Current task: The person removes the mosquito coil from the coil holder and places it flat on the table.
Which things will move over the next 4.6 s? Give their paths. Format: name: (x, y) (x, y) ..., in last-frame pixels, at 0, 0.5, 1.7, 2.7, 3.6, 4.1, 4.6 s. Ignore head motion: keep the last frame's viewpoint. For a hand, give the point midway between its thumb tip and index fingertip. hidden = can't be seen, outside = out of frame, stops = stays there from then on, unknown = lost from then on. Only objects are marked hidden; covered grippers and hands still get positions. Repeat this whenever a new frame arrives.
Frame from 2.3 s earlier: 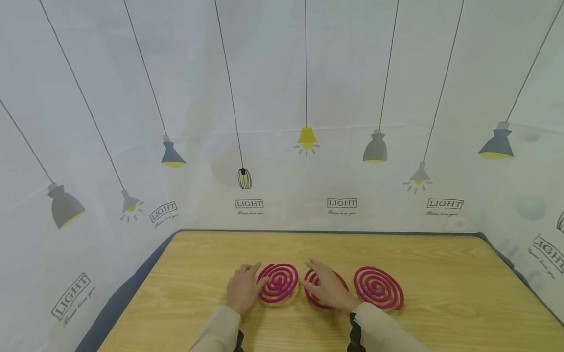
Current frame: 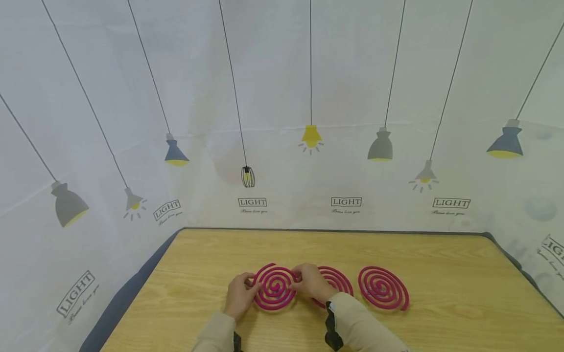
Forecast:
pink spiral mosquito coil: (275, 287) (273, 291) (270, 292) (270, 289) (276, 283) (280, 276) (284, 268)
left hand: (261, 275) (260, 277) (257, 280) (257, 276) (259, 267) (262, 262) (264, 258)
right hand: (289, 276) (288, 276) (286, 275) (287, 271) (293, 265) (298, 260) (301, 253)

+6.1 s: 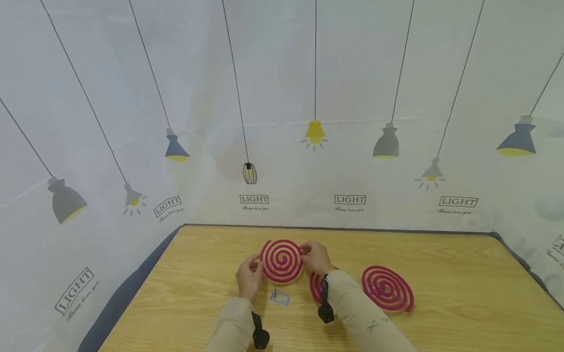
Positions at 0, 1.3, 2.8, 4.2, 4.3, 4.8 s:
left hand: (264, 254) (262, 263) (259, 261) (285, 254) (290, 255) (309, 262)
right hand: (300, 249) (296, 257) (294, 253) (321, 251) (325, 251) (334, 254)

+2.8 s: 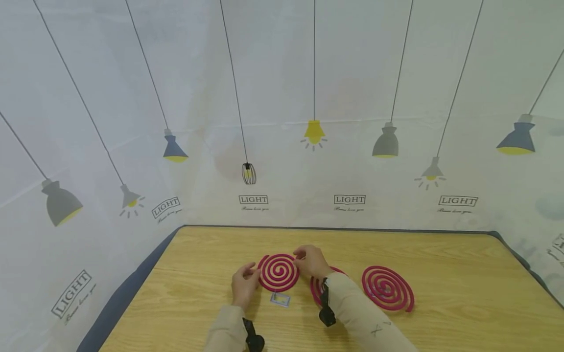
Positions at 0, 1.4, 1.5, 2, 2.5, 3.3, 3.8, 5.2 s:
pink spiral mosquito coil: (332, 287) (332, 287) (332, 287) (332, 287) (332, 287) (330, 292) (326, 297) (322, 300)
small metal coil holder: hidden (331, 292) (331, 292) (331, 292) (331, 292) (327, 295) (324, 299) (319, 303)
left hand: (259, 262) (285, 255) (289, 256) (309, 262) (314, 270) (312, 276) (309, 278) (303, 282)
right hand: (294, 253) (321, 251) (325, 252) (334, 254) (331, 259) (330, 265) (328, 270) (331, 280)

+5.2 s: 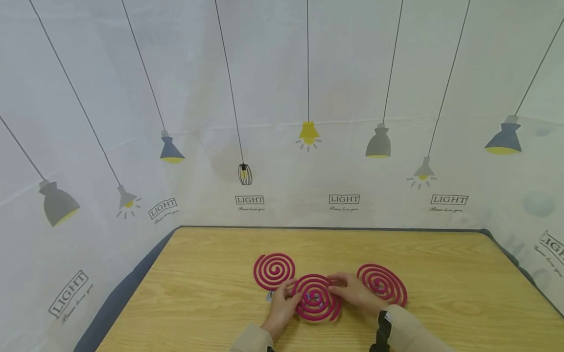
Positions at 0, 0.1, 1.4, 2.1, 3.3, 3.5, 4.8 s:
pink spiral mosquito coil: (317, 298) (316, 298) (317, 298) (315, 290) (314, 278) (316, 274) (318, 264)
left hand: (299, 281) (299, 281) (299, 280) (298, 274) (296, 263) (296, 260) (297, 255)
right hand: (326, 278) (327, 279) (326, 278) (325, 270) (331, 262) (333, 260) (334, 253)

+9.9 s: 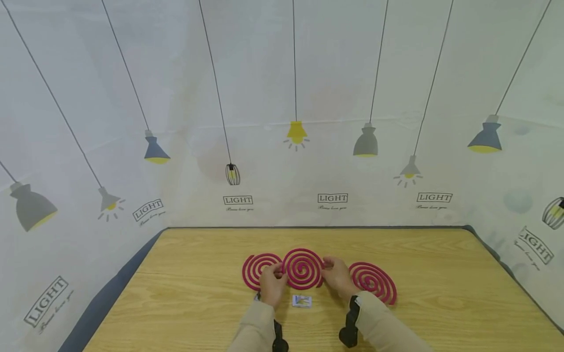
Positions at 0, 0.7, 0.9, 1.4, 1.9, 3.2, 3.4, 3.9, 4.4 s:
left hand: (286, 264) (288, 264) (289, 265) (289, 264) (298, 261) (343, 276) (347, 276) stops
right hand: (322, 261) (324, 261) (324, 261) (324, 260) (328, 257) (368, 255) (374, 257) (379, 262) (380, 266)

